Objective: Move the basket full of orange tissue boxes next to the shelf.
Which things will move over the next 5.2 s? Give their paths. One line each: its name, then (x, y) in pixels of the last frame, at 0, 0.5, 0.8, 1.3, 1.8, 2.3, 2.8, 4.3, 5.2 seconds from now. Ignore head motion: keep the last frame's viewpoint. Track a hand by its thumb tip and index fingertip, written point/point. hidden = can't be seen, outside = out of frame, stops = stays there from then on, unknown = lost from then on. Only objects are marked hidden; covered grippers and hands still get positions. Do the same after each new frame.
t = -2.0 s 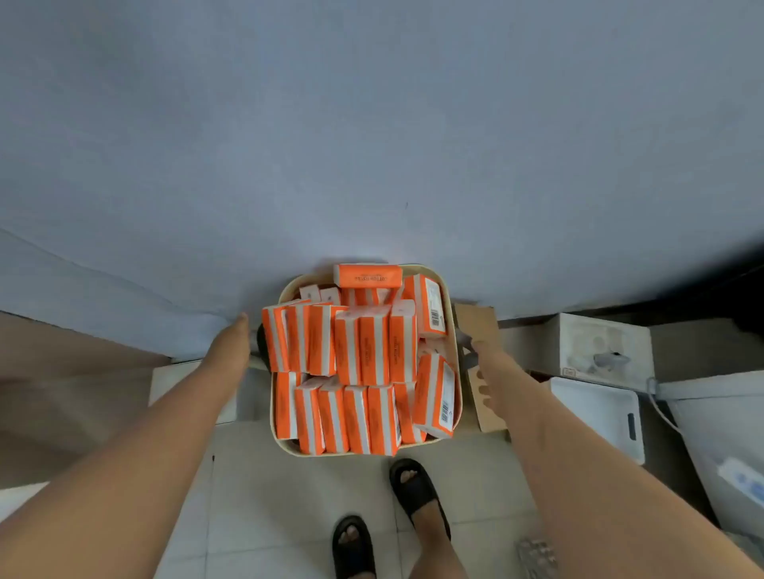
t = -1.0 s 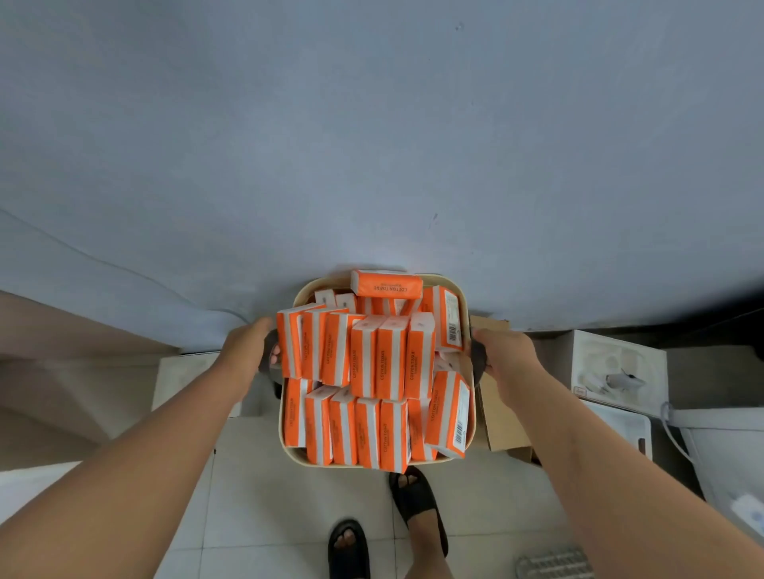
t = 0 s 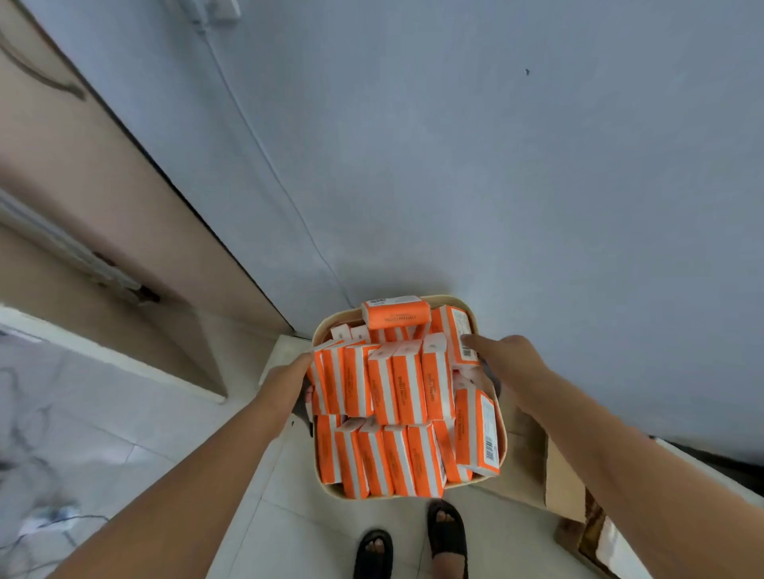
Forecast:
beige basket of orange tissue packs: (406, 398) (250, 454) outside outside outside hidden hidden hidden hidden
orange tissue pack: (396, 313) (162, 386) outside outside hidden hidden hidden hidden hidden
orange tissue pack: (437, 377) (245, 425) outside outside outside hidden hidden hidden hidden
orange tissue pack: (409, 382) (230, 446) outside outside outside hidden hidden hidden hidden
orange tissue pack: (476, 430) (319, 442) (167, 550) outside outside hidden hidden hidden hidden
left hand: (325, 359)/(323, 383) (120, 491)/(127, 514) outside outside unknown
right hand: (464, 334)/(476, 355) (234, 376)/(279, 374) (43, 526)/(95, 499) outside unknown

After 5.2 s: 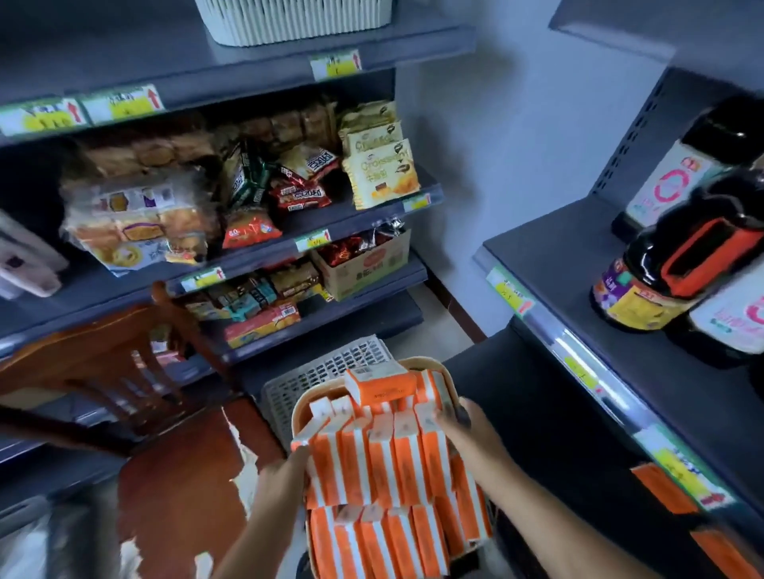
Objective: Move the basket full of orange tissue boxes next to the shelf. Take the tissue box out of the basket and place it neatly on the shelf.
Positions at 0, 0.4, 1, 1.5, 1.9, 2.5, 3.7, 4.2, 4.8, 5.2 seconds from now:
beige basket of orange tissue packs: (389, 475) (392, 519) (402, 517) (405, 505) (413, 519) stops
orange tissue pack: (381, 383) (377, 430) (389, 466) (390, 444) (391, 448) (396, 440) (474, 473) (535, 497) (608, 503) (647, 499)
orange tissue pack: (434, 451) (433, 488) (425, 500) (428, 478) (428, 486) (428, 487) (522, 509) (614, 574) outside outside
orange tissue pack: (409, 457) (411, 499) (412, 507) (416, 483) stops
orange tissue pack: (470, 501) (476, 540) (454, 532) (458, 492) (455, 495) (455, 495) (455, 495) (455, 495) hidden hidden
left hand: (313, 444)/(315, 468) (321, 497)/(325, 519) (376, 515)/(373, 528) (369, 487)/(367, 493) (370, 449)/(362, 451) (394, 452)/(383, 436) (473, 495)/(472, 479) (538, 530)/(529, 494) (604, 536)/(590, 505) (637, 523)/(640, 510)
right hand: (425, 413)/(439, 407) (432, 462)/(447, 437) (426, 486)/(433, 472) (420, 458)/(427, 456) (426, 467)/(435, 466) (417, 478)/(425, 469) (537, 483)/(534, 476) (612, 562)/(627, 540) outside/(733, 575) outside

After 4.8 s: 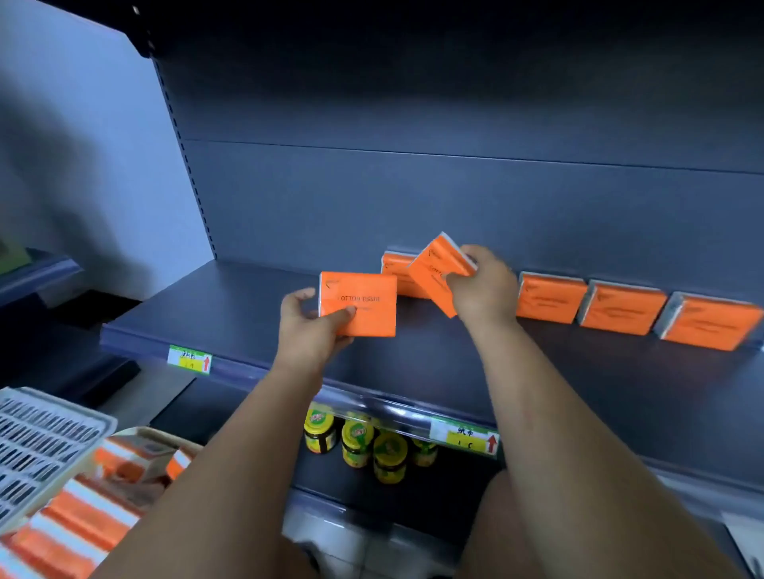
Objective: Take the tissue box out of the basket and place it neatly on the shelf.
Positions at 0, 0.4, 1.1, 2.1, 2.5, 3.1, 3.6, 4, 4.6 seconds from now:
orange tissue pack: (358, 304) (405, 295) (401, 286) stops
orange tissue pack: (443, 273) (483, 291) stops
orange tissue pack: (92, 513) (92, 513) (92, 513) (92, 513) (92, 513) (92, 513) (92, 513) (112, 508) (118, 432)
orange tissue pack: hidden hidden hidden hidden hidden hidden (172, 479) (195, 475) (174, 378)
left hand: (350, 310)/(321, 294) (392, 301)/(383, 284) (394, 288)/(386, 285) (393, 272)/(371, 271) (367, 308)/(331, 285) outside (56, 540)/(18, 511) (84, 518)/(112, 462) (95, 409)/(89, 401)
right hand: (451, 277)/(459, 251) (494, 292)/(498, 273) (495, 304)/(491, 276) (493, 301)/(493, 265) (395, 285)/(402, 269) (100, 508)/(125, 462) (157, 496)/(182, 483) (196, 497)/(209, 493) (202, 360)/(209, 368)

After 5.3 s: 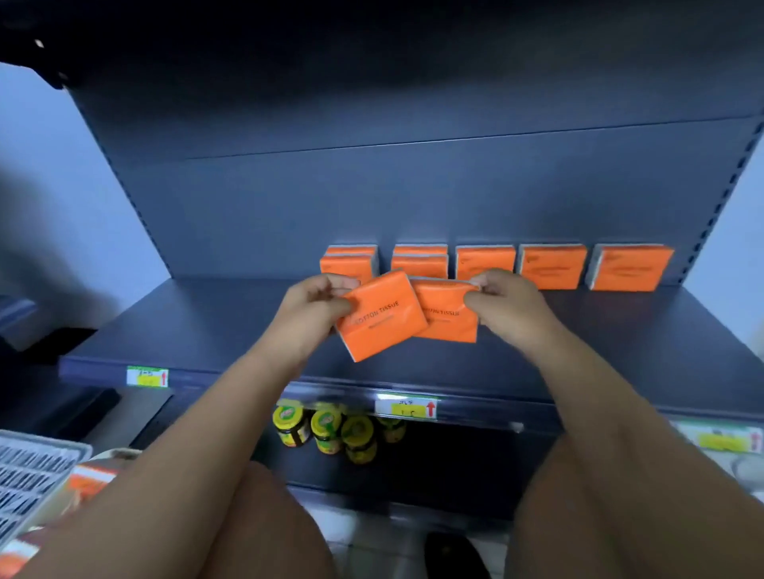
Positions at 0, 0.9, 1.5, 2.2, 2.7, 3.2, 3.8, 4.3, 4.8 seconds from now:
orange tissue pack: (381, 315) (495, 298) (492, 280) (491, 277) stops
orange tissue pack: (445, 310) (551, 308) (546, 285) (544, 282) (542, 273) (559, 278) stops
orange tissue pack: hidden hidden hidden hidden hidden hidden hidden outside (44, 562)
orange tissue pack: hidden hidden hidden hidden hidden hidden hidden (120, 563) (150, 524)
left hand: (348, 309)/(357, 293) (472, 303)/(484, 279) (467, 282)/(472, 263) (463, 281)/(475, 264) (486, 269)/(477, 248) (420, 267)/(389, 247) (57, 513)/outside outside (39, 558)/(33, 526)
right hand: (468, 298)/(465, 299) (570, 316)/(556, 283) (573, 292)/(555, 263) (573, 286)/(558, 258) (543, 279)/(545, 245) (438, 270)/(449, 248) (92, 491)/(100, 430) (114, 545)/(136, 521) (165, 563)/(184, 540)

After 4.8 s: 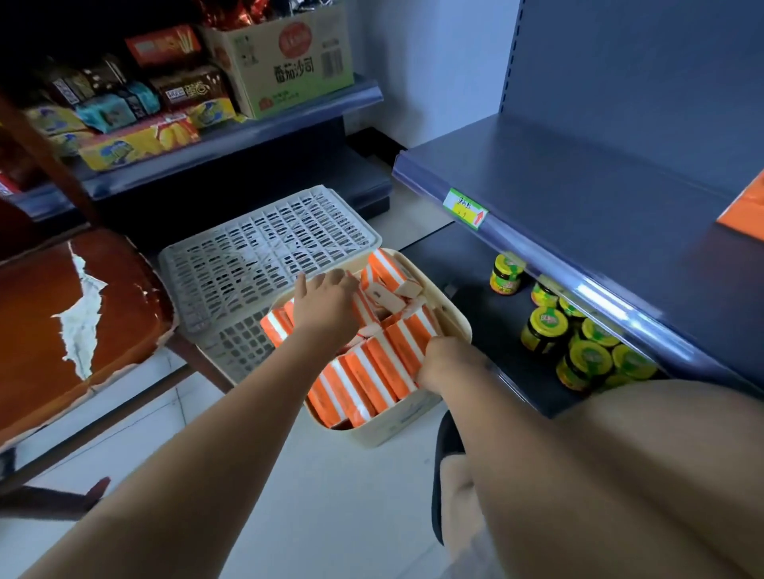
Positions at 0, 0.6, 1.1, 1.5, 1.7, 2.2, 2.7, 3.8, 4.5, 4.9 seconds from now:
orange tissue pack: (361, 310) (381, 304) (391, 226) (687, 183) outside outside outside outside outside outside
orange tissue pack: (420, 334) (421, 328) (455, 254) outside outside outside outside hidden hidden hidden
left hand: (358, 305)/(357, 279) (360, 295)/(369, 280) (376, 232)/(374, 221) (631, 167)/(644, 147) outside outside outside outside unknown
right hand: (421, 371)/(435, 364) (428, 346)/(435, 342) (482, 258)/(493, 264) outside outside unknown

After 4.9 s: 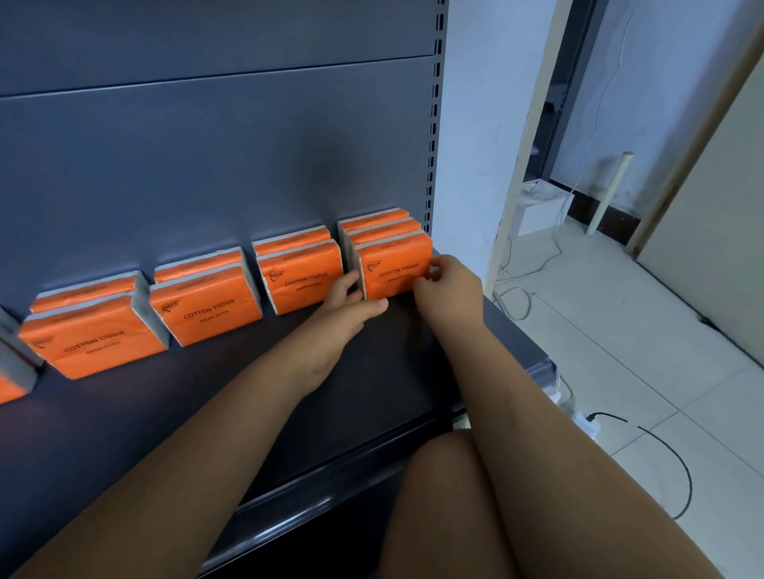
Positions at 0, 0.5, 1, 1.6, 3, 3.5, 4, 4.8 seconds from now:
orange tissue pack: hidden hidden hidden hidden hidden hidden outside (199, 359)
orange tissue pack: hidden hidden hidden hidden hidden hidden (13, 381) (309, 342)
left hand: (388, 303)/(365, 270) (328, 285)/(338, 310) outside unknown
right hand: (427, 283)/(421, 271) (375, 275)/(386, 281) outside/(4, 319) unknown

